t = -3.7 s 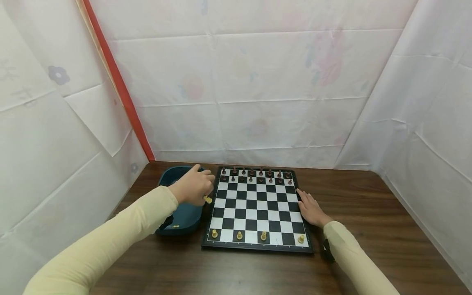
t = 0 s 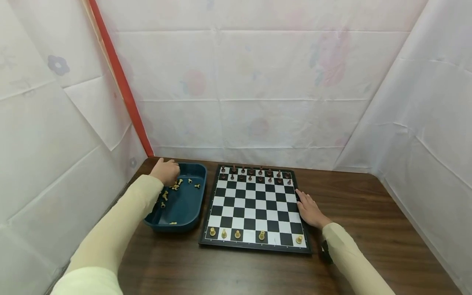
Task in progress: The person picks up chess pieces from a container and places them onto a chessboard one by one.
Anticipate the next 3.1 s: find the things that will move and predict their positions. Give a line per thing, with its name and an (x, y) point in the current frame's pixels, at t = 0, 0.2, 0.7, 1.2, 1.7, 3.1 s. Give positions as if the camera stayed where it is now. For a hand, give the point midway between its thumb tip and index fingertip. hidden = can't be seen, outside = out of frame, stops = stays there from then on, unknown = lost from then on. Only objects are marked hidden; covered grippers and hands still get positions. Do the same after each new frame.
left hand: (166, 182) (168, 183) (172, 183) (173, 183) (170, 185) (192, 185)

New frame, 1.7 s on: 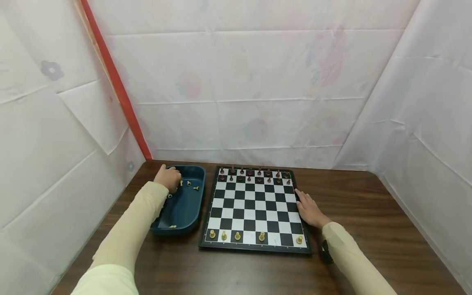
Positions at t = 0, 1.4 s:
left hand: (169, 188) (191, 187)

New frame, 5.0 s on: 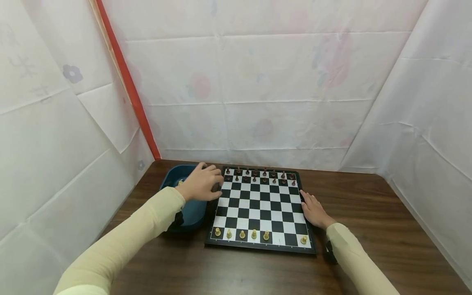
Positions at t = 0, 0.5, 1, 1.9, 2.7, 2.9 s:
left hand: (214, 191) (193, 184) stops

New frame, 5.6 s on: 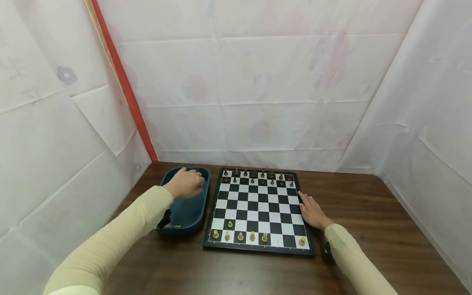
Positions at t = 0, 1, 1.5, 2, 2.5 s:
left hand: (194, 190) (179, 184) stops

